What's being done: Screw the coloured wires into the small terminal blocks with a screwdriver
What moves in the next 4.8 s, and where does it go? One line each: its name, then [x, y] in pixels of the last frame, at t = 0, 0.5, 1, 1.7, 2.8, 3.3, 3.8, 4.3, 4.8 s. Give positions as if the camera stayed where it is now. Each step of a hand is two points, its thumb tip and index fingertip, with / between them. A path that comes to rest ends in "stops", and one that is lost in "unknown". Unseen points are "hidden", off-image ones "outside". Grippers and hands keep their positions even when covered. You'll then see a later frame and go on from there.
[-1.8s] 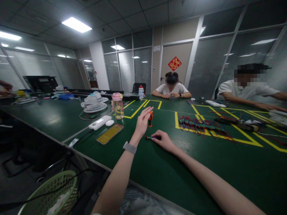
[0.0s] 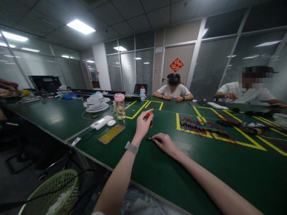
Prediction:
orange and black screwdriver: [151, 123] [147, 122] [145, 121] [151, 135] [146, 121] [148, 122] stops
small terminal block with coloured wires: [150, 139] [150, 139] [150, 138] [154, 139] [169, 142] [238, 158] stops
left hand: [153, 115]/[153, 110] [150, 114]/[148, 109] [150, 116]/[149, 112] [151, 141]/[152, 138] [149, 120]/[152, 119] [149, 121]/[153, 119] stops
right hand: [154, 140]/[151, 140] [154, 140]/[151, 140] [154, 140]/[150, 140] [156, 140]/[154, 143] [172, 141]/[171, 142] [245, 162]/[245, 160] unknown

